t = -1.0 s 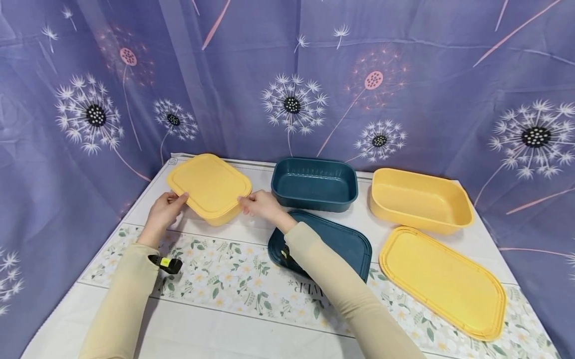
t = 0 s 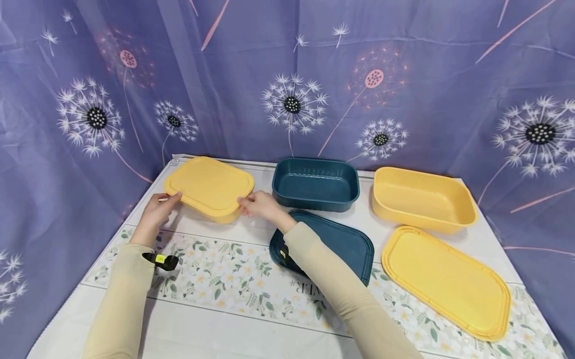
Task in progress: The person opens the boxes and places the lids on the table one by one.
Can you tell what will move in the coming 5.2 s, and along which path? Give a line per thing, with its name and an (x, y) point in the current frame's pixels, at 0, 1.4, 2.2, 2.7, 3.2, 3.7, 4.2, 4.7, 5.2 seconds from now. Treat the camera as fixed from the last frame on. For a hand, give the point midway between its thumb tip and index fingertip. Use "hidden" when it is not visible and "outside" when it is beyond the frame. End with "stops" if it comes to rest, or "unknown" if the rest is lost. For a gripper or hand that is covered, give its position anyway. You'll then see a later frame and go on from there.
left hand: (176, 193) (176, 192) (177, 191) (178, 191) (180, 189) (182, 189) (188, 192) stops
right hand: (242, 205) (247, 197) (247, 190) (245, 195) (247, 191) (248, 191) (251, 193) (252, 185) (238, 185)

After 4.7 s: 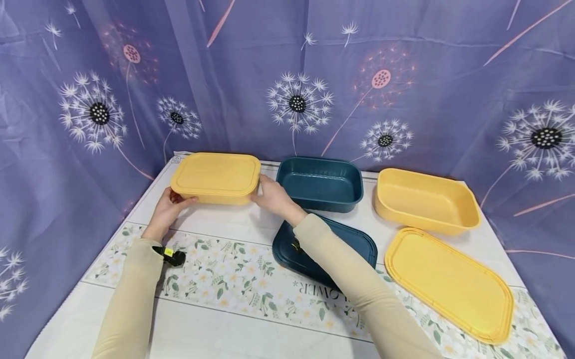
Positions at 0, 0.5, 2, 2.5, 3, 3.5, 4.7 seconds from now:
right hand: (256, 185) (241, 184) (221, 192) stops

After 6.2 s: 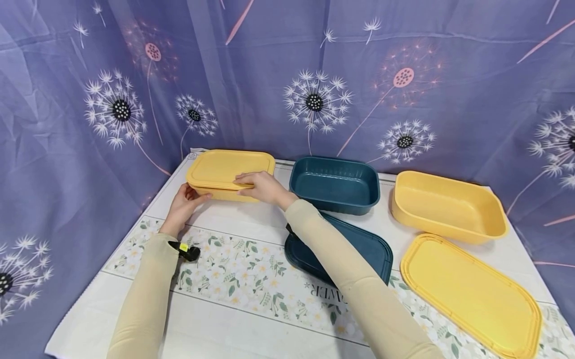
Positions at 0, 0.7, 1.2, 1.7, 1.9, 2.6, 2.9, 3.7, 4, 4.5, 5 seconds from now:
left hand: (204, 188) (205, 188) (204, 188) (205, 187) (205, 187) (205, 188) (204, 188) (192, 180) (192, 175) (201, 175) (205, 173)

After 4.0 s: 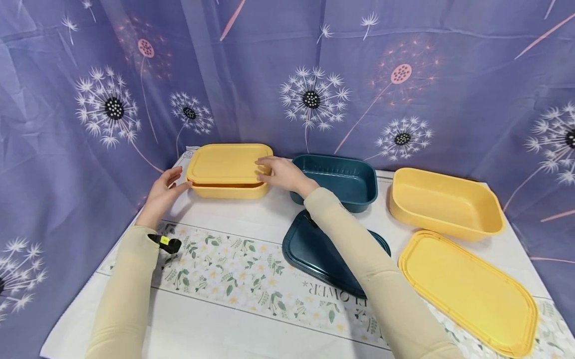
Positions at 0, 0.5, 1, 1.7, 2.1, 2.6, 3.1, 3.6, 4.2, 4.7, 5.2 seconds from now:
yellow plastic lid: (230, 164) (230, 163) (231, 160) (231, 160) (231, 158) (230, 157) (227, 154) (224, 148) (214, 147) (213, 150) (208, 159)
left hand: (188, 174) (197, 173) (201, 172) (202, 172) (200, 168) (198, 164) (192, 159) (187, 150) (176, 139) (168, 135) (160, 140)
right hand: (258, 170) (257, 175) (258, 175) (258, 175) (257, 172) (258, 169) (256, 164) (257, 157) (257, 149) (258, 149) (257, 156)

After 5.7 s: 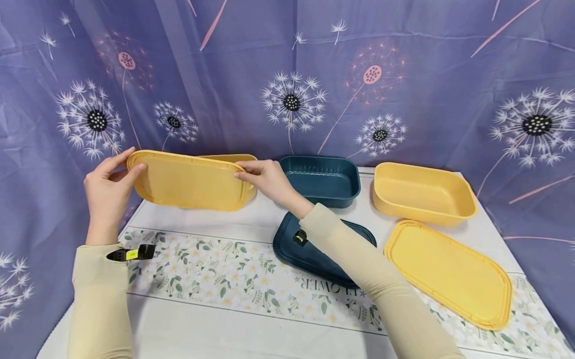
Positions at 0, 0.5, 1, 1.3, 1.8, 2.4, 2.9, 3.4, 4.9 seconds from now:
yellow plastic lid: (190, 181) (189, 199) (193, 218) (196, 224) (198, 231) (199, 237) (200, 239) stops
left hand: (141, 156) (145, 169) (153, 188) (159, 195) (165, 204) (172, 210) (176, 212) (179, 215) (180, 217)
right hand: (237, 170) (235, 182) (235, 196) (237, 200) (237, 204) (239, 214) (241, 217) (243, 221) (245, 221)

